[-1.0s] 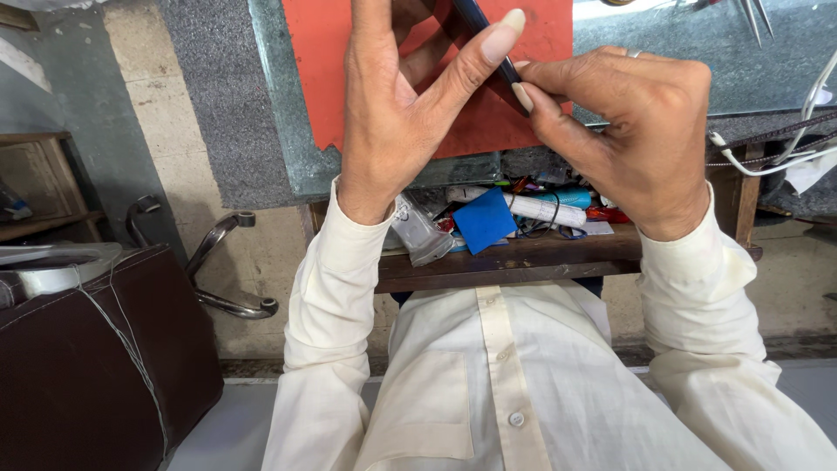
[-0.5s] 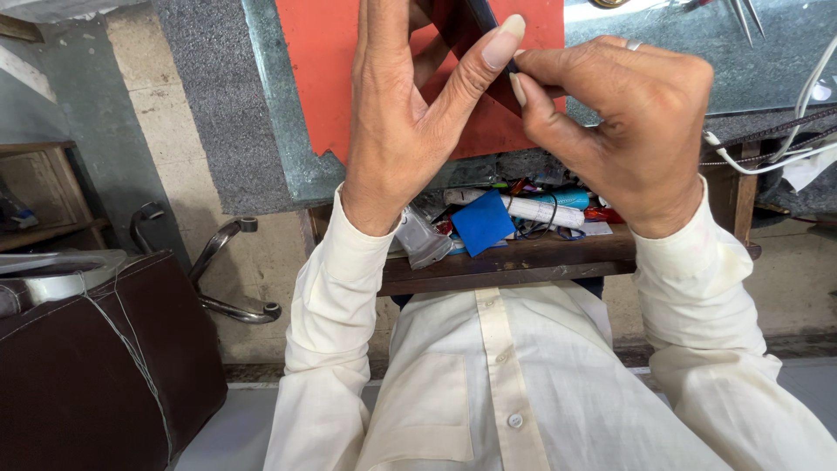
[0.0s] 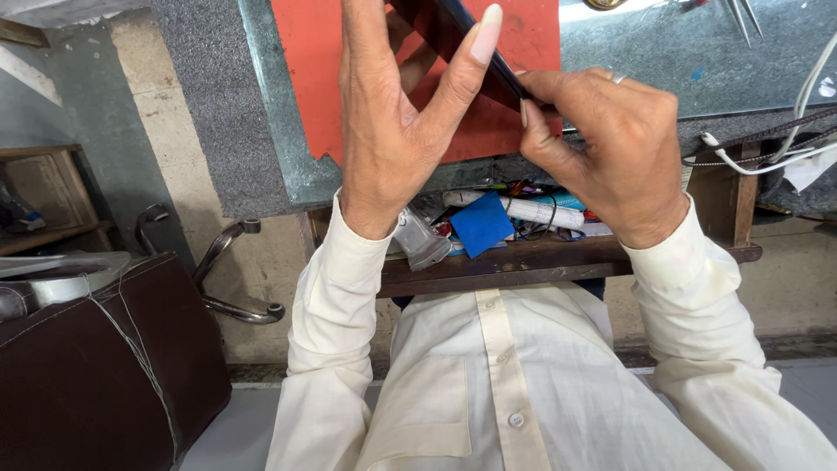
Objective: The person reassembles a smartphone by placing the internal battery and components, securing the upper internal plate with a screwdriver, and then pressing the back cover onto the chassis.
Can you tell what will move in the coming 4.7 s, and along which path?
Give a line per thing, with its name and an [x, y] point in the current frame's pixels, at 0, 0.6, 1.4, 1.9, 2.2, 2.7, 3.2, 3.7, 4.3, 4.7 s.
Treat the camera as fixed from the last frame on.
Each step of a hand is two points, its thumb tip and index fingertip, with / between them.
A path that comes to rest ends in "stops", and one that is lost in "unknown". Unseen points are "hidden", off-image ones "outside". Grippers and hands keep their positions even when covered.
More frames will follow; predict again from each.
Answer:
blue smartphone with black screen: [460, 39] [459, 44] [505, 71] [538, 82] [559, 78] [592, 82] [597, 66] [447, 65] [430, 63] [450, 59]
left hand: [489, 38]/outside [493, 47]/outside [532, 117]/[499, 41] [550, 126]/[550, 66] [572, 127]/[580, 68] [580, 134]/[556, 40] [578, 121]/[498, 5] [413, 38]/outside [433, 50]/outside [486, 67]/[416, 1]
right hand: [530, 108]/[528, 85] [524, 111]/[526, 87] [552, 90]/[560, 58] [611, 104]/[616, 83] [628, 116]/[622, 83] [634, 91]/[603, 30] [625, 36]/[619, 31] [523, 103]/[524, 99] [499, 122]/[505, 109] [514, 134]/[521, 118]

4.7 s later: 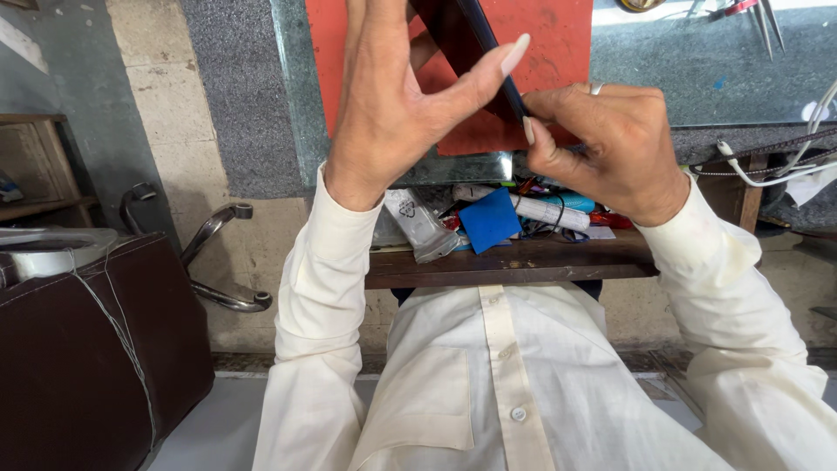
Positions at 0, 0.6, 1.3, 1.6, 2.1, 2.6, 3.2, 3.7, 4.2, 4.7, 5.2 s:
blue smartphone with black screen: [471, 46] [516, 72] [574, 103] [594, 109] [617, 118] [463, 54] [475, 52] [494, 55] [510, 60] [535, 63] [552, 54]
left hand: [510, 55]/outside [517, 139]/[523, 31] [572, 142]/[535, 29] [571, 146]/[571, 51] [559, 142]/[572, 46] [450, 38]/outside [505, 80]/outside [528, 91]/outside [532, 111]/[489, 17] [539, 122]/[532, 53] [557, 127]/[590, 67]
right hand: [526, 129]/[534, 113] [568, 82]/[584, 55] [633, 135]/[611, 87] [639, 129]/[625, 87] [655, 104]/[648, 74] [510, 109]/[516, 96] [521, 104]/[518, 77] [564, 75]/[537, 33] [570, 64]/[567, 39] [614, 69]/[618, 40] [634, 91]/[618, 65]

